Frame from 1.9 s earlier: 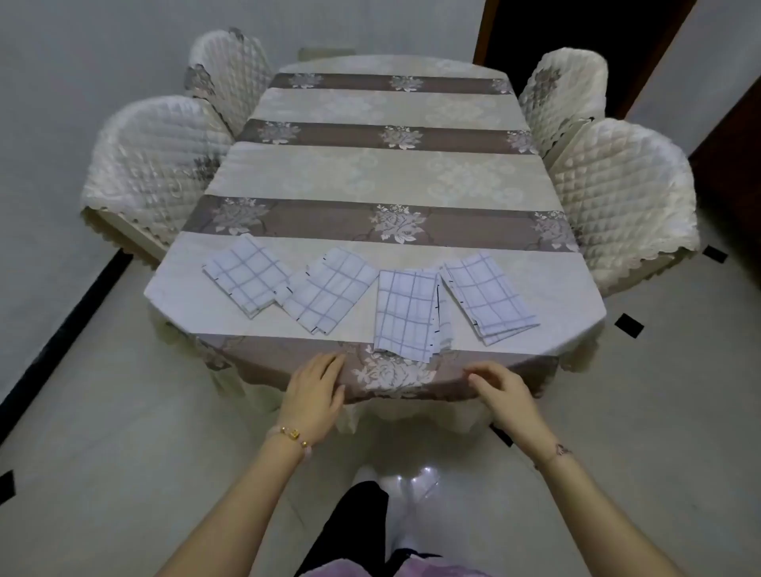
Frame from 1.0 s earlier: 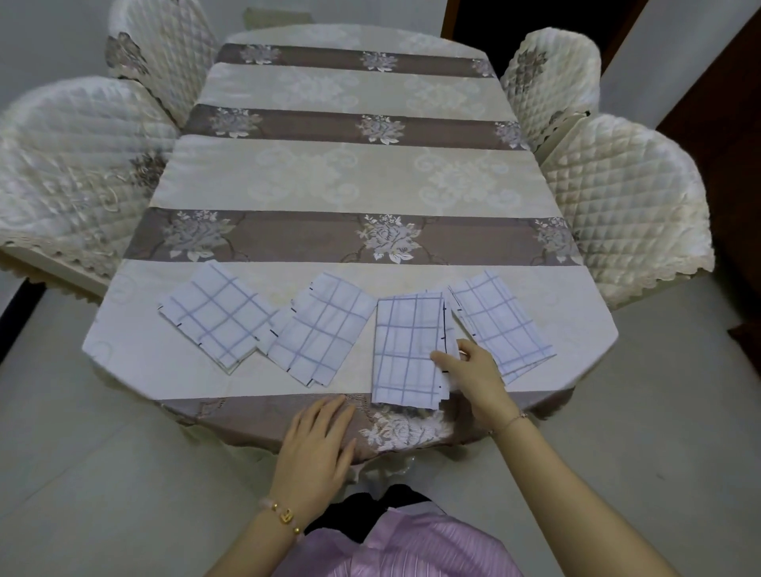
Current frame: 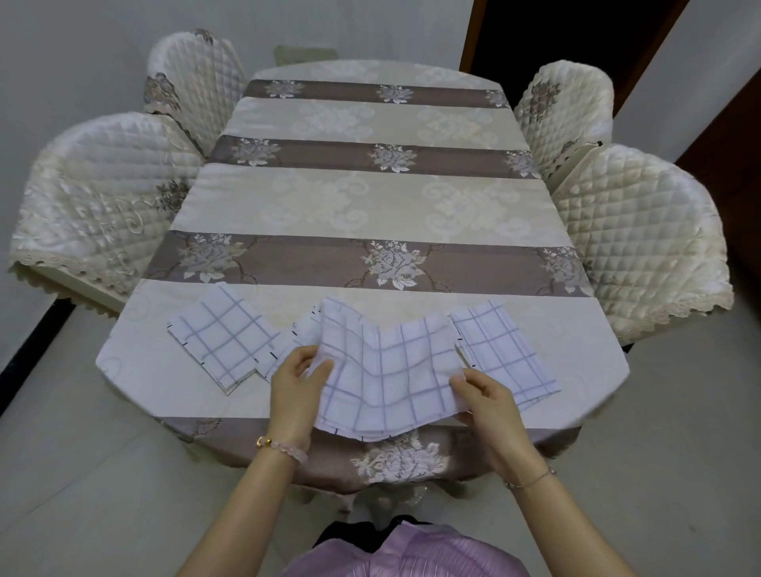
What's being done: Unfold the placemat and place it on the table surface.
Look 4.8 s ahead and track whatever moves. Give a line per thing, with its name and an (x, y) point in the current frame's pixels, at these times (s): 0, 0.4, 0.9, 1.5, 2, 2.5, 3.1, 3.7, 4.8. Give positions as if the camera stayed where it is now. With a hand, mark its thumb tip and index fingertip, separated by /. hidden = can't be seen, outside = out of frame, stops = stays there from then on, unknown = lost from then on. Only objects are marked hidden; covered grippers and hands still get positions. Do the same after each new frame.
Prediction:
white grid-pattern placemat: (383, 378) (377, 383) (364, 375) (408, 385) (384, 352) (366, 356) (362, 345) (355, 362) (399, 327)
left hand: (331, 360)/(331, 351) (311, 381)/(294, 347) (437, 402)/(431, 390) (381, 363)/(381, 375) (278, 292)/(282, 303) (264, 303)/(252, 303) (428, 435)/(425, 379) (449, 376)/(413, 391) (254, 251)/(259, 262)
right hand: (450, 378)/(440, 375) (442, 405)/(433, 412) (438, 384)/(417, 382) (448, 380)/(444, 376) (497, 326)/(488, 320) (452, 367)/(456, 356) (447, 378)/(440, 382) (442, 376)/(442, 343) (555, 306)/(562, 315)

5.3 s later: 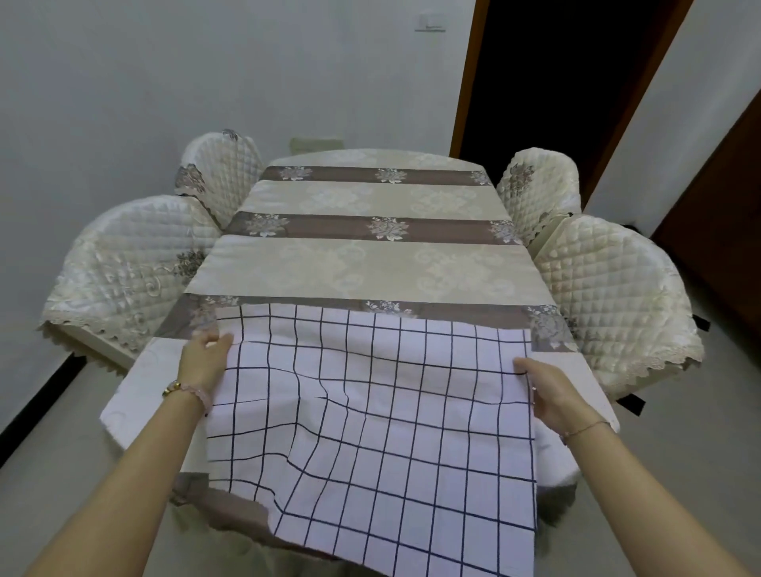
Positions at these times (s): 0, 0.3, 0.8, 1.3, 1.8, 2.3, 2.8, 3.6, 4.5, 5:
white grid-pattern placemat: (371, 416) (364, 441) (302, 443) outside outside outside outside (148, 124) (276, 156) (303, 189)
left hand: (231, 330)/(232, 333) (234, 387)/(235, 397) (136, 421)/(144, 428) outside outside outside outside (127, 93)/(121, 92) (293, 114)/(294, 118) (317, 151)/(315, 158)
right hand: (510, 362)/(503, 366) (479, 424)/(474, 418) (407, 365)/(405, 366) (100, 444)/(93, 448) outside outside (62, 209)/(63, 210) (186, 116)/(187, 112) (267, 162)/(273, 169) (309, 203)/(307, 206)

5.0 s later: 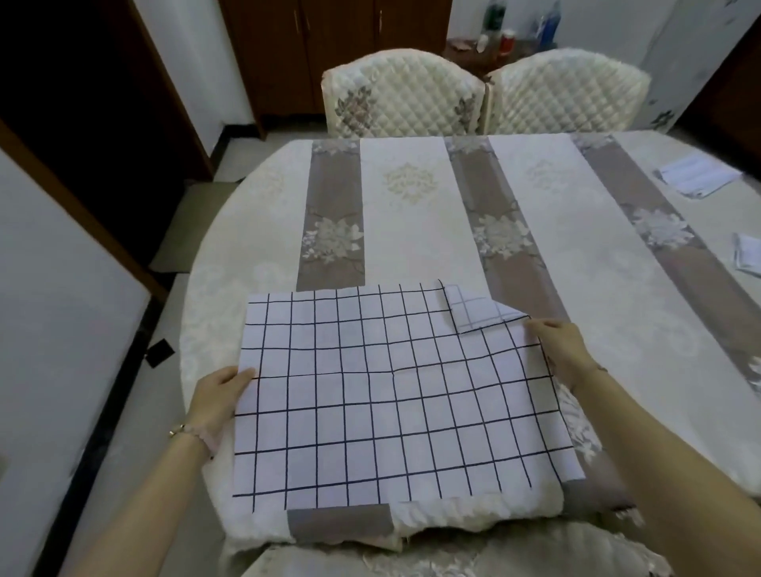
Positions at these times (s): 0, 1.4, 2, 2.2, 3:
white grid-pattern placemat: (397, 387) (419, 384) stops
left hand: (255, 369)/(257, 384) (263, 417)/(253, 398) (365, 365)/(361, 348) (339, 346)/(331, 327) (412, 430)/(407, 412)
right hand: (526, 324)/(520, 333) (581, 401)/(583, 385) (485, 438)/(476, 403) (487, 434)/(477, 403) (497, 328)/(491, 312)

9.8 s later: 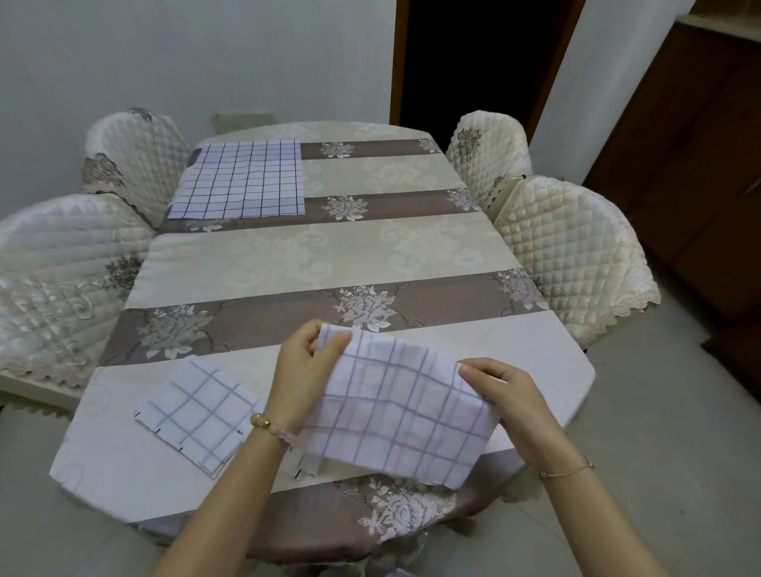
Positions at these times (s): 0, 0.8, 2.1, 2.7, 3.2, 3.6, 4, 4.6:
white grid-pattern placemat: (398, 407) (372, 427) (408, 422) (363, 450) stops
left hand: (348, 333)/(342, 347) (412, 422)/(398, 381) (354, 350)/(357, 359) (311, 338)/(314, 338) (346, 426)/(350, 410) (382, 480)/(374, 466) (399, 483)/(390, 445) (438, 453)/(434, 462)
right hand: (458, 366)/(451, 367) (427, 410)/(426, 417) (449, 375)/(442, 377) (463, 367)/(462, 370) (469, 382)/(464, 378) (471, 463)/(465, 469) (469, 499)/(458, 500) (462, 466)/(453, 453)

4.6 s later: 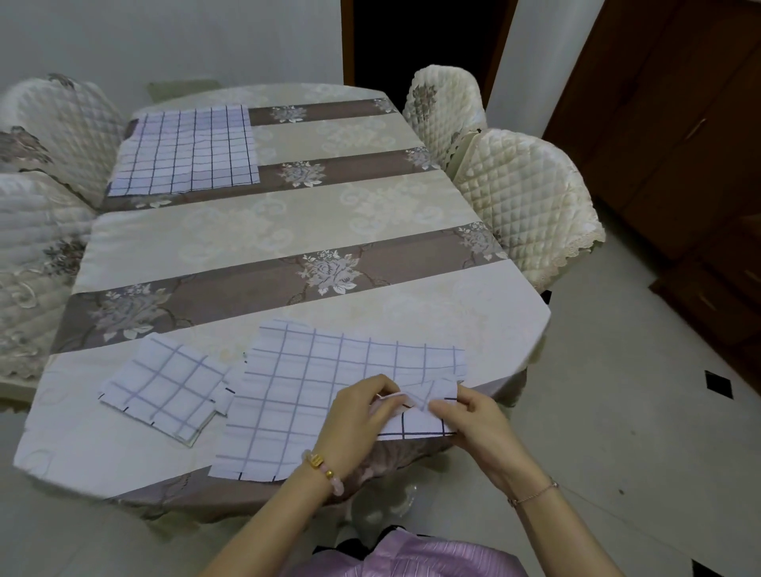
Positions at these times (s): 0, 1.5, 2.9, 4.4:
white grid-pattern placemat: (333, 393) (333, 381) (753, 475) (590, 96)
left hand: (405, 392)/(402, 401) (210, 305)/(214, 314) (673, 359)/(671, 358) (547, 79)/(545, 78)
right hand: (428, 402)/(420, 392) (462, 317)/(456, 307) outside (619, 71)/(616, 71)

